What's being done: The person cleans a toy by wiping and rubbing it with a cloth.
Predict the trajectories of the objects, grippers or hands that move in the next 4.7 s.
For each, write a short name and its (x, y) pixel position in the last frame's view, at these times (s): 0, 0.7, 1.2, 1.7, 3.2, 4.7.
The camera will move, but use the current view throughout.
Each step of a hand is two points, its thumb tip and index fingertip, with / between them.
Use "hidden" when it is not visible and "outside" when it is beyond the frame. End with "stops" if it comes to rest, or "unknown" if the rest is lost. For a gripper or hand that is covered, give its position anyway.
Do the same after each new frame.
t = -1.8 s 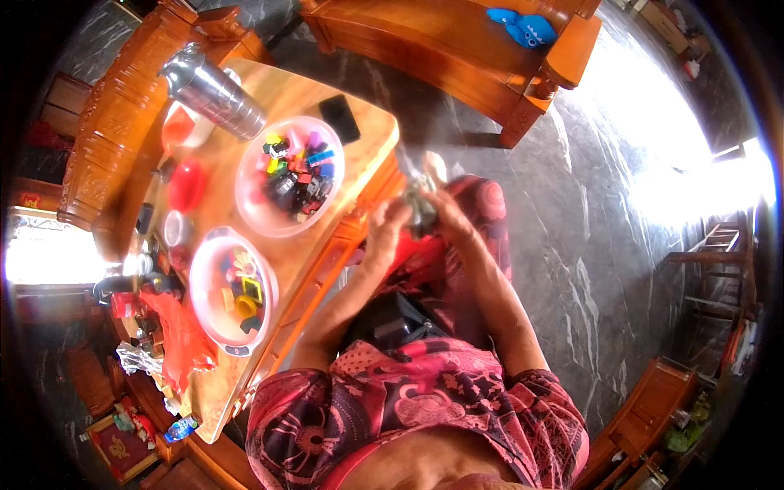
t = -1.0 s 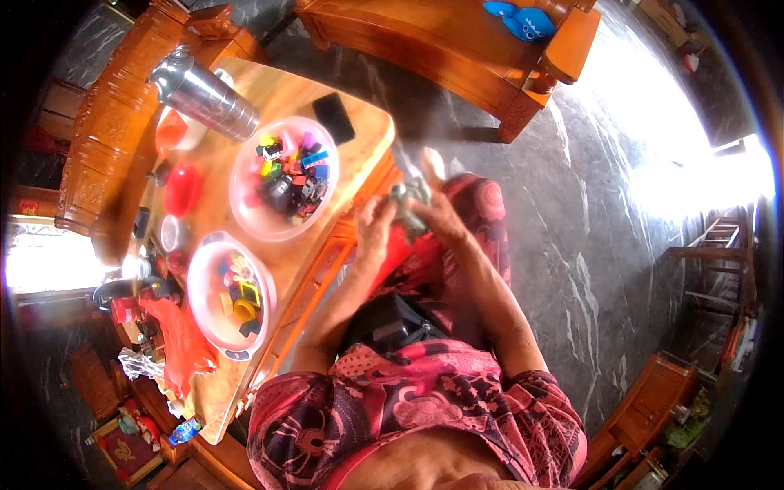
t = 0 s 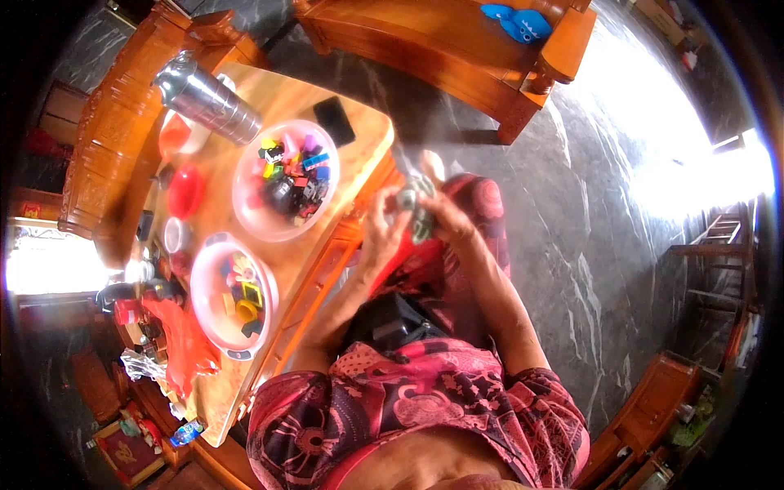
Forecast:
gray-green cloth: (420, 207) (414, 200) (427, 190) stops
left hand: (409, 209)/(398, 192) (398, 210)/(398, 199) (408, 208)/(404, 199) (365, 198)/(376, 178) (405, 216)/(402, 197) (406, 212)/(403, 200)
right hand: (420, 192)/(409, 196) (418, 194)/(400, 188) (420, 188)/(418, 182) (417, 187)/(415, 178) (415, 188)/(416, 185) (416, 192)/(417, 184)

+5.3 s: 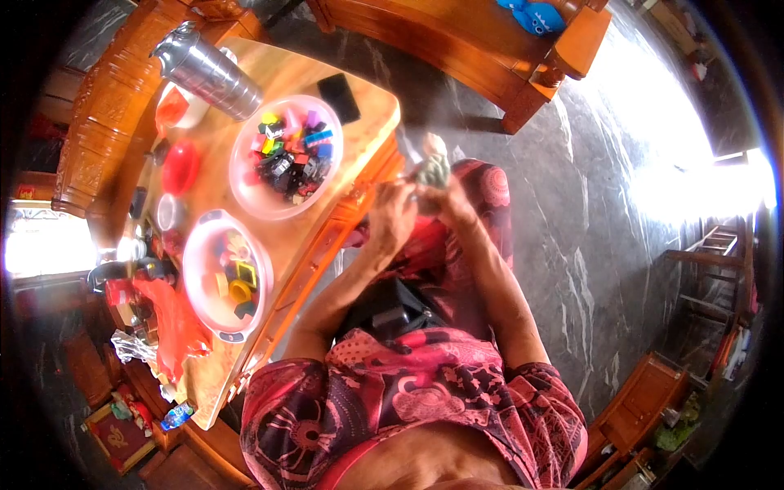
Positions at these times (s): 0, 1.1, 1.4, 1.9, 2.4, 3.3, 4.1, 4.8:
left hand: (412, 201)/(412, 186) (394, 182)/(401, 180) (398, 188)/(404, 188) (413, 193)/(415, 194) (400, 185)/(406, 183) (417, 194)/(418, 200) (402, 190)/(404, 189) (413, 193)/(412, 196)
right hand: (419, 187)/(421, 176) (428, 176)/(415, 164) (418, 184)/(417, 170) (433, 164)/(430, 164) (425, 186)/(411, 168) (429, 167)/(426, 165) (417, 192)/(411, 173) (423, 176)/(423, 171)

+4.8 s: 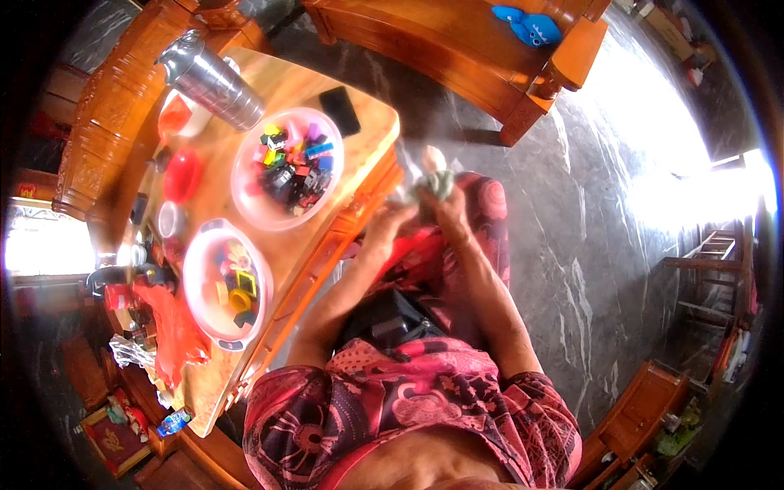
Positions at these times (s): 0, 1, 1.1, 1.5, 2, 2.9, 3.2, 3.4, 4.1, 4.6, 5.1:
gray-green cloth: (437, 185) (421, 197) (422, 196) (418, 192) (429, 190) (430, 190) (432, 188) (441, 184) (429, 193) (439, 187) (428, 192)
small dark toy car: hidden hidden hidden hidden hidden (408, 197) (412, 204) (421, 204) (413, 216) (427, 216) (408, 214)
left hand: (411, 206)/(411, 209) (401, 199)/(412, 196) (405, 202)/(411, 202) (409, 202)/(413, 197) (405, 209)/(408, 201) (397, 197)/(406, 194) (401, 200)/(404, 201) (407, 204)/(411, 208) (406, 201)/(415, 194) (414, 209)/(418, 206) (400, 199)/(408, 194)
right hand: (422, 189)/(422, 184) (414, 197)/(417, 184) (417, 190)/(419, 182) (415, 205)/(413, 190) (417, 198)/(417, 187) (419, 202)/(417, 185) (418, 198)/(419, 185) (426, 189)/(425, 182) (416, 204)/(414, 185) (425, 196)/(426, 187) (417, 208)/(416, 191)

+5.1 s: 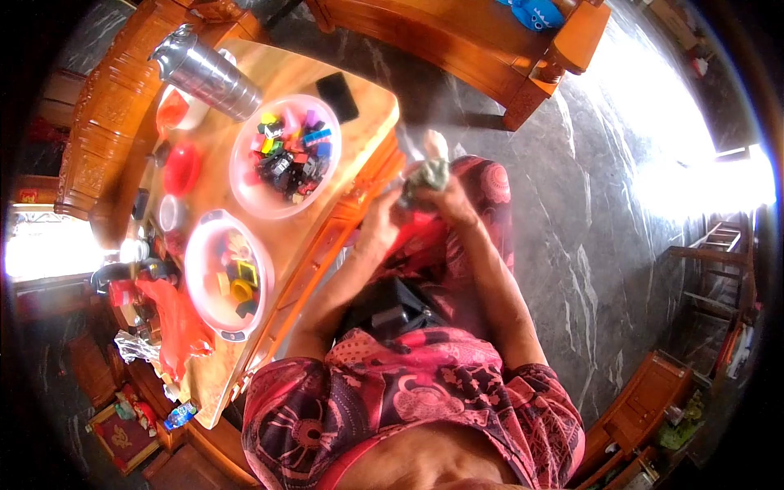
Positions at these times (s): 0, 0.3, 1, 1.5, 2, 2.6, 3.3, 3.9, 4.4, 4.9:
gray-green cloth: (428, 176) (427, 176) (446, 168) (422, 180) (434, 173) (425, 177) (438, 170) (425, 179) (429, 179) (431, 175)
small dark toy car: (407, 198) (404, 195) (410, 186) (404, 200) (403, 192) (402, 183) (415, 190) (402, 186) hidden hidden
right hand: (416, 192)/(415, 175) (411, 191)/(410, 169) (430, 170)/(429, 165) (410, 192)/(407, 171) (417, 178)/(418, 168) (412, 187)/(411, 172) (422, 171)/(425, 166) (415, 184)/(420, 164) (414, 184)/(419, 172) (413, 185)/(415, 175)

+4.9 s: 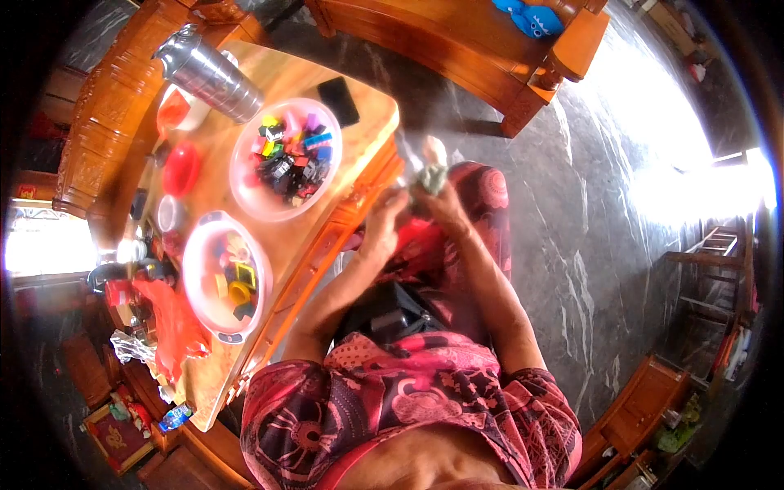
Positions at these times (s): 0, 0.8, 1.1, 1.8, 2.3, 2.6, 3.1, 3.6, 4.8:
gray-green cloth: (431, 180) (430, 181) (436, 176) (423, 184) (444, 172) (421, 184) (432, 180) (426, 188) (538, 265)
left hand: (401, 195)/(403, 193) (402, 192)/(405, 189) (410, 196)/(409, 191) (395, 190)/(397, 186) (402, 192)/(409, 189) (389, 181)/(402, 180) (405, 194)/(412, 198) (398, 193)/(408, 198) (533, 247)/(531, 246)
right hand: (413, 190)/(415, 179) (413, 186)/(418, 177) (421, 180)/(423, 176) (412, 192)/(411, 179) (433, 172)/(429, 170) (416, 186)/(413, 170) (422, 179)/(421, 177) (415, 193)/(415, 182) (523, 261)/(550, 254)

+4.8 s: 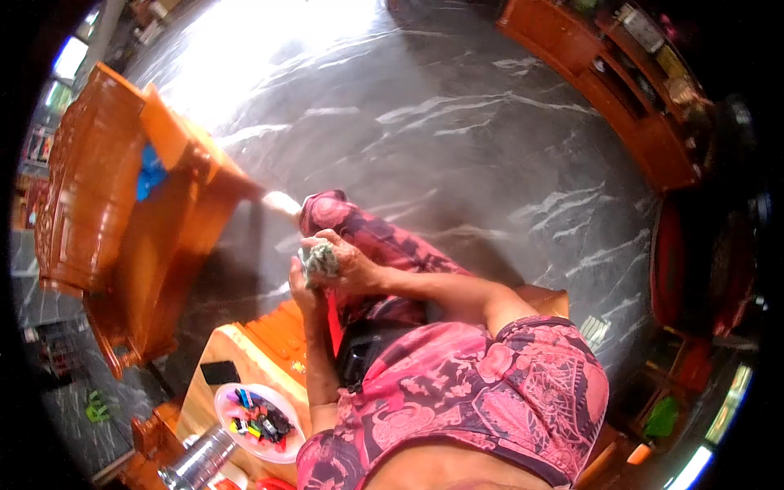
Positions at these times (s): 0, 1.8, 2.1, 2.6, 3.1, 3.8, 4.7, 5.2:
gray-green cloth: (320, 258) (341, 256) (336, 264) (295, 248) (275, 363) (251, 405) (274, 425) (267, 413)
small dark toy car: hidden hidden hidden (306, 297) (297, 357) (291, 422) (291, 430) (291, 434)
left hand: (303, 261)/(311, 249) (331, 263)/(318, 256) (325, 272)/(323, 262) (314, 292)/(308, 288) (277, 356)/(272, 346) (275, 434)/(276, 415) (284, 444)/(279, 430) (282, 445)/(279, 427)
right hand: (316, 275)/(307, 247) (335, 270)/(335, 238) (329, 275)/(330, 250) (288, 246)/(276, 246) (283, 369)/(253, 351) (235, 405)/(237, 398) (270, 432)/(266, 428) (249, 409)/(250, 412)

